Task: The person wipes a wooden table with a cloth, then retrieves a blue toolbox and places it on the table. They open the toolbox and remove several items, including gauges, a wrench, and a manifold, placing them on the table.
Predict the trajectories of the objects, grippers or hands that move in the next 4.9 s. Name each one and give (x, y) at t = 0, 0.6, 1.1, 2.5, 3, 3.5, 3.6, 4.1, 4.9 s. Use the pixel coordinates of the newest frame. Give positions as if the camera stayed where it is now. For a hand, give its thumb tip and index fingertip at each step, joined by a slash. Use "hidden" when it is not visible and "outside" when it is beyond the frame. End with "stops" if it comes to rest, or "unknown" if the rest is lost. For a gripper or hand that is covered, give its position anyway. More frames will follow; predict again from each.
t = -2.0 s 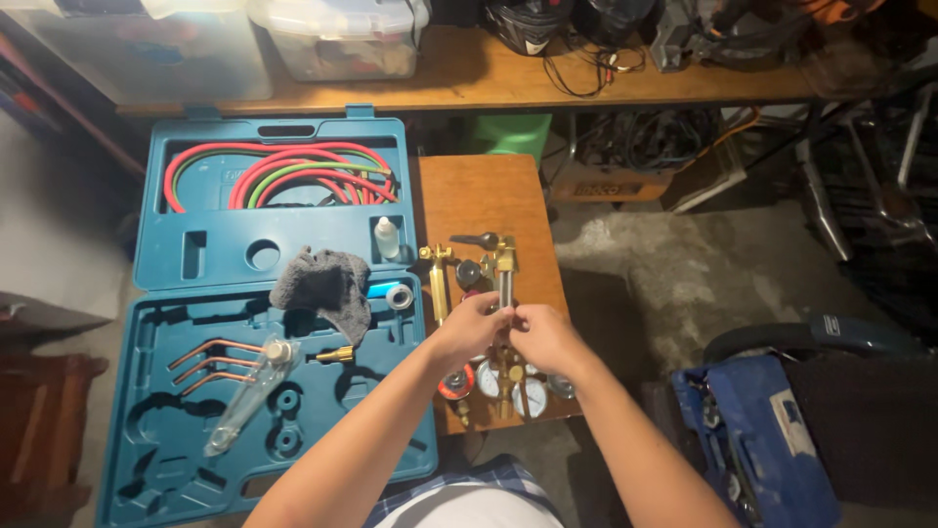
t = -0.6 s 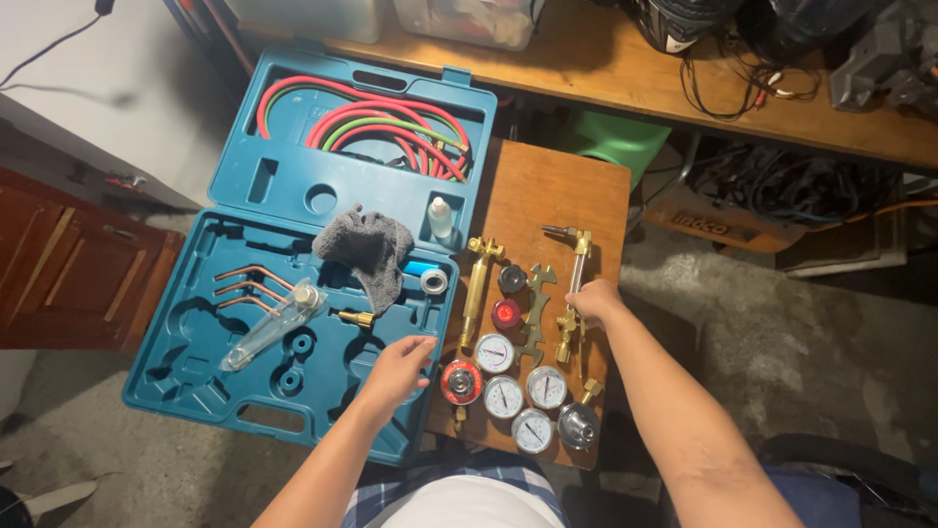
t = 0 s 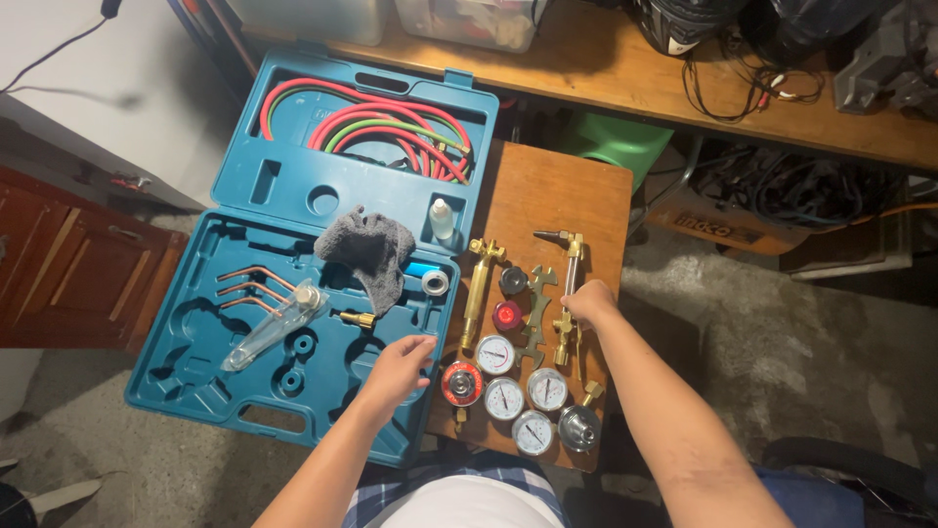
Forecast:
gray cloth: (368, 254) (368, 254) (368, 254) (368, 254) (368, 254) (368, 254) (368, 254) (368, 254) (369, 228)
left hand: (431, 340)/(436, 341) (429, 341)/(433, 343) (426, 343)/(430, 345) (420, 347)/(425, 347) (409, 347)/(410, 340) (352, 365)/(350, 344) (329, 364)/(326, 343) (267, 364)/(254, 337) (227, 367)/(227, 338)
right hand: (564, 299)/(576, 306) (563, 300)/(574, 304) (561, 302)/(575, 300) (564, 302)/(576, 299) (581, 285)/(596, 280) (555, 292)/(562, 281) (531, 296)/(537, 286) (417, 316)/(425, 304) (354, 224)/(369, 215)

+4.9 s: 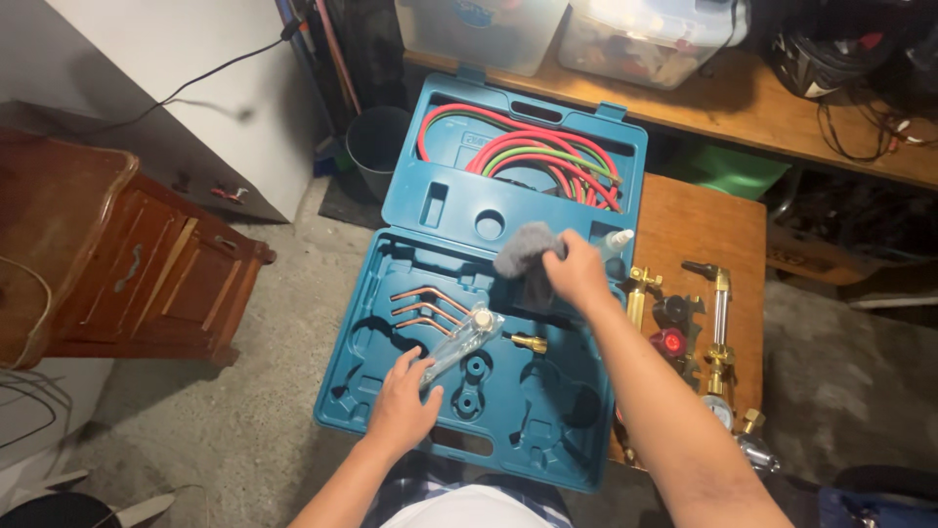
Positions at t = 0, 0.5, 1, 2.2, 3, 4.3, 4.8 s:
gray cloth: (528, 254) (510, 187) stops
spark lighter in clear plastic bag: (456, 348) (453, 347) (458, 353) (594, 381) (758, 357) (732, 347) (736, 345)
left hand: (439, 390)/(430, 361) (429, 384)/(420, 353) (435, 394)/(429, 370) (588, 412)/(590, 411) (667, 417)/(656, 413) (668, 414)/(663, 416) (662, 412)/(655, 408)
right hand: (547, 253)/(558, 245) (482, 322)/(500, 292) (474, 336)/(491, 327) (604, 399)/(596, 384) (765, 365)/(759, 356) (727, 357)/(745, 339) (728, 356)/(753, 339)

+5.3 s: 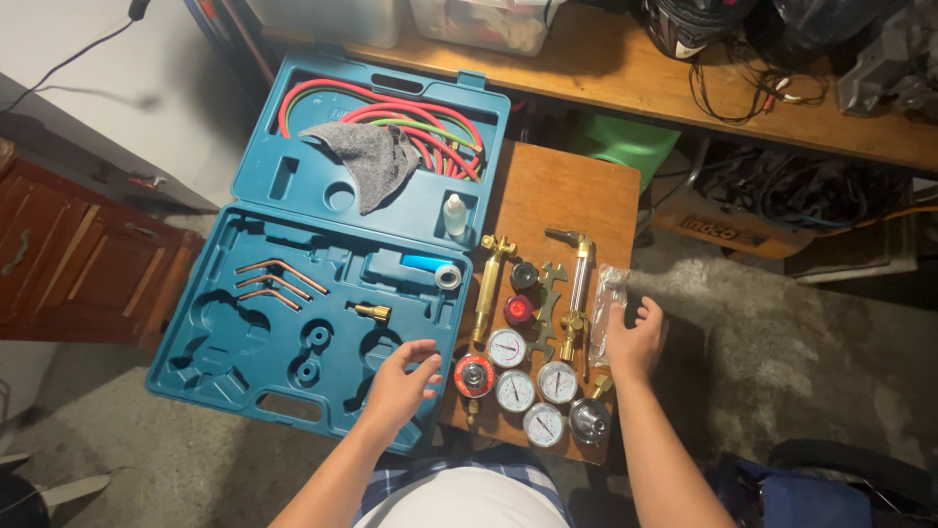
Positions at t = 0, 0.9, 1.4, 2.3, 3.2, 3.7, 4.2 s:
small brass nozzle: (372, 311) (372, 311) (361, 307) (396, 308) (545, 245) (533, 245) (531, 243)
left hand: (436, 359)/(435, 346) (325, 358)/(309, 321) (329, 369)/(324, 306) (335, 371)/(332, 307) (365, 348)/(356, 278) (374, 343)/(357, 279) (380, 337)/(358, 278)
right hand: (615, 306)/(645, 299) (370, 319)/(377, 288) (362, 322)/(363, 303) (397, 312)/(389, 314) (530, 251)/(539, 247) (519, 248)/(528, 236) (520, 248)/(528, 235)

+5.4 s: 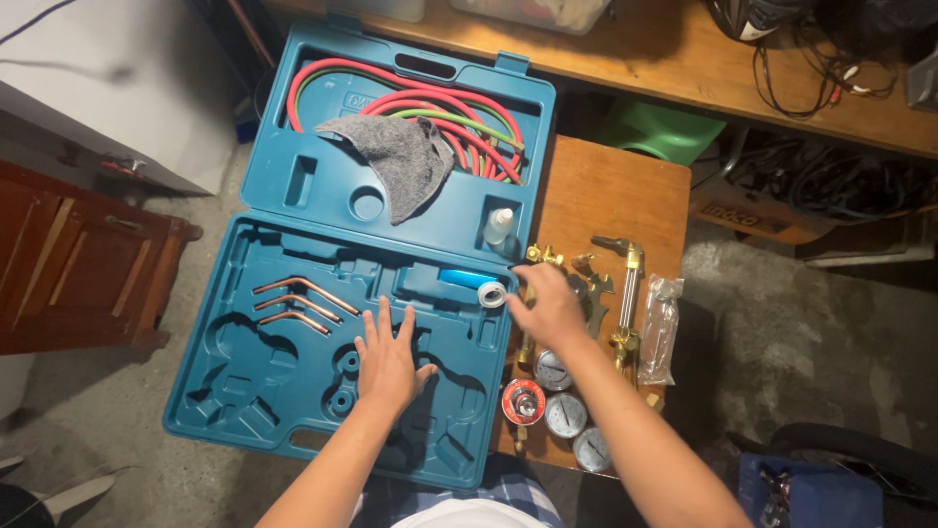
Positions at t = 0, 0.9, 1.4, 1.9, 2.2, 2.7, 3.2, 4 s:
white thread tape roll: (492, 295) (502, 294) (621, 283) (671, 262) (665, 261) stops
right hand: (509, 296)/(517, 269) (508, 297)/(517, 288) (627, 289)/(633, 288) (676, 267)/(685, 266) (669, 264)/(680, 265) (676, 261)/(688, 265) (652, 260)/(661, 259) (481, 287)/(505, 273)

